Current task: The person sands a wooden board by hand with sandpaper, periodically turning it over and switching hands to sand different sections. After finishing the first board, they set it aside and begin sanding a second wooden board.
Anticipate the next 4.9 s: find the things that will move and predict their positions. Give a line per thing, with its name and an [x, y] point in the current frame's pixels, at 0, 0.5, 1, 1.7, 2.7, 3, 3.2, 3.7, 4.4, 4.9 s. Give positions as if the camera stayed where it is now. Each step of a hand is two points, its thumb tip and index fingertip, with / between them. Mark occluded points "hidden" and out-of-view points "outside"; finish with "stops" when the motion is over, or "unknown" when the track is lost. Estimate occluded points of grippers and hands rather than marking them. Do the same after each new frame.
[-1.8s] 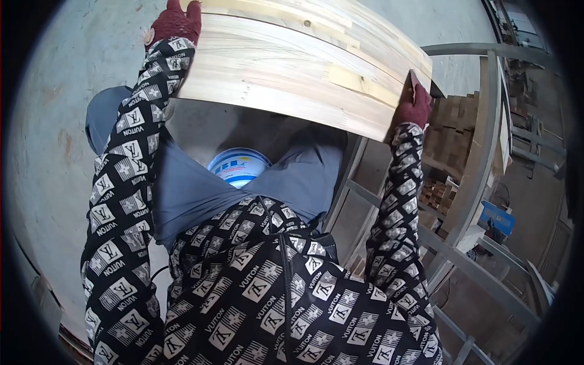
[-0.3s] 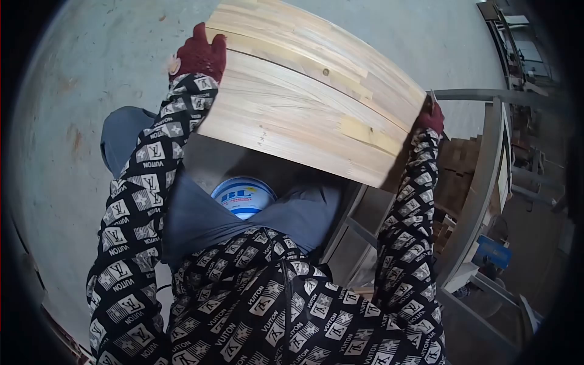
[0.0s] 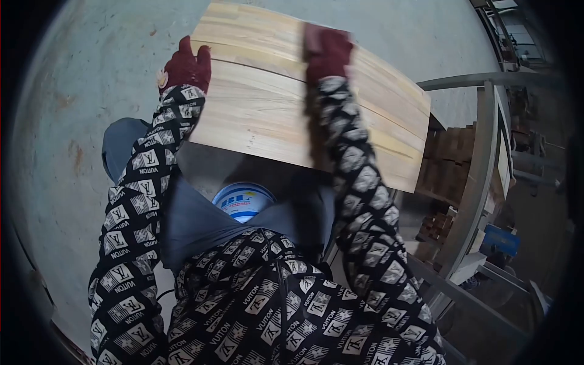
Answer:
reddish-brown sandpaper pad: [326, 43] [425, 100] [336, 91] [284, 117] [408, 167] [323, 135] [306, 146] [352, 144] [372, 140] [394, 130]
right hand: [318, 50]/[322, 37] [417, 93]/[421, 86] [335, 100]/[338, 82] [293, 133]/[291, 108] [400, 165]/[408, 152] [314, 152]/[322, 126] [309, 162]/[312, 133] [338, 156]/[351, 134] [358, 148]/[370, 131] [386, 130]/[390, 116]

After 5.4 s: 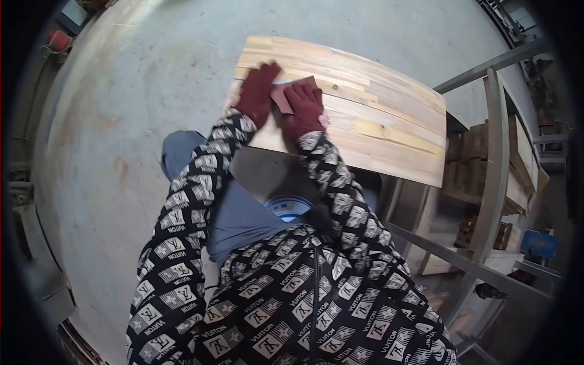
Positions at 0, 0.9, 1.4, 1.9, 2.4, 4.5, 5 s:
reddish-brown sandpaper pad: [295, 94] [243, 120] [325, 131] [368, 127] [284, 87] [237, 130] [337, 153]
left hand: [274, 93]/[274, 69] [246, 141]/[246, 123] [329, 147]/[331, 132] [377, 139]/[383, 127] [304, 95]/[302, 89] [249, 144]/[247, 129] [324, 163]/[328, 148]
right hand: [286, 108]/[286, 91] [408, 134]/[416, 123] [409, 134]/[416, 123] unknown

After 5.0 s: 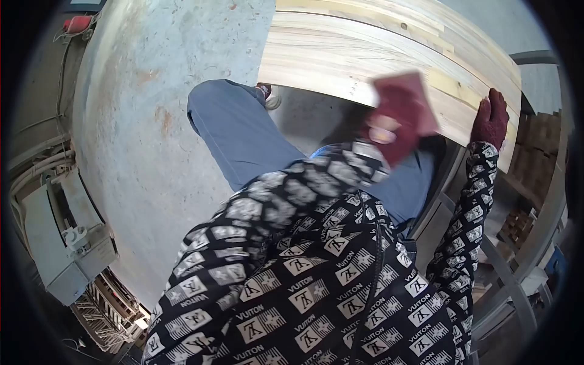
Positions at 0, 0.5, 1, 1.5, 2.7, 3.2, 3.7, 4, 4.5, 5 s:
reddish-brown sandpaper pad: [404, 104] [409, 85] [275, 36] [360, 50] [399, 47] [287, 23] [358, 33] [349, 21] [269, 39] [405, 109]
left hand: [387, 115]/[394, 96] [407, 93]/[405, 83] [300, 37]/[294, 34] [364, 52]/[369, 41] [404, 55]/[399, 47] [309, 30]/[304, 25] [367, 43]/[365, 28] [368, 30]/[363, 23] [292, 49]/[287, 35] [410, 118]/[411, 104]

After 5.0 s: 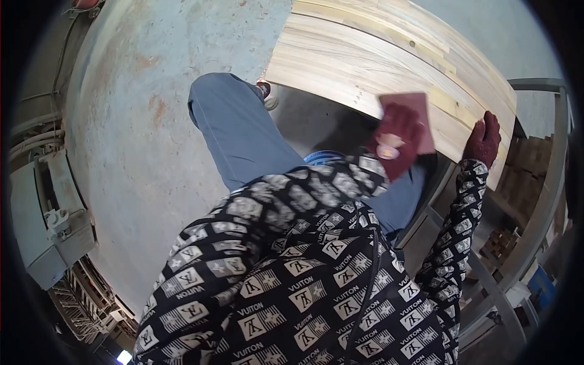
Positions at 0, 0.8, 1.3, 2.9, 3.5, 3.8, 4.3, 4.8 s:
reddish-brown sandpaper pad: [405, 122] [378, 94] [413, 101] [401, 36] [434, 107] [287, 27] [332, 83] [411, 78]
left hand: [409, 131]/[412, 118] [380, 115]/[383, 88] [416, 112]/[417, 91] [409, 40]/[407, 28] [439, 123]/[437, 103] [297, 34]/[291, 25] [337, 108]/[344, 87] [428, 109]/[426, 77]
right hand: [481, 122]/[488, 112] [481, 122]/[488, 113] [481, 122]/[488, 112] [482, 123]/[489, 113] [482, 122]/[488, 113] [483, 122]/[490, 112] [482, 122]/[488, 112] [412, 100]/[407, 85]

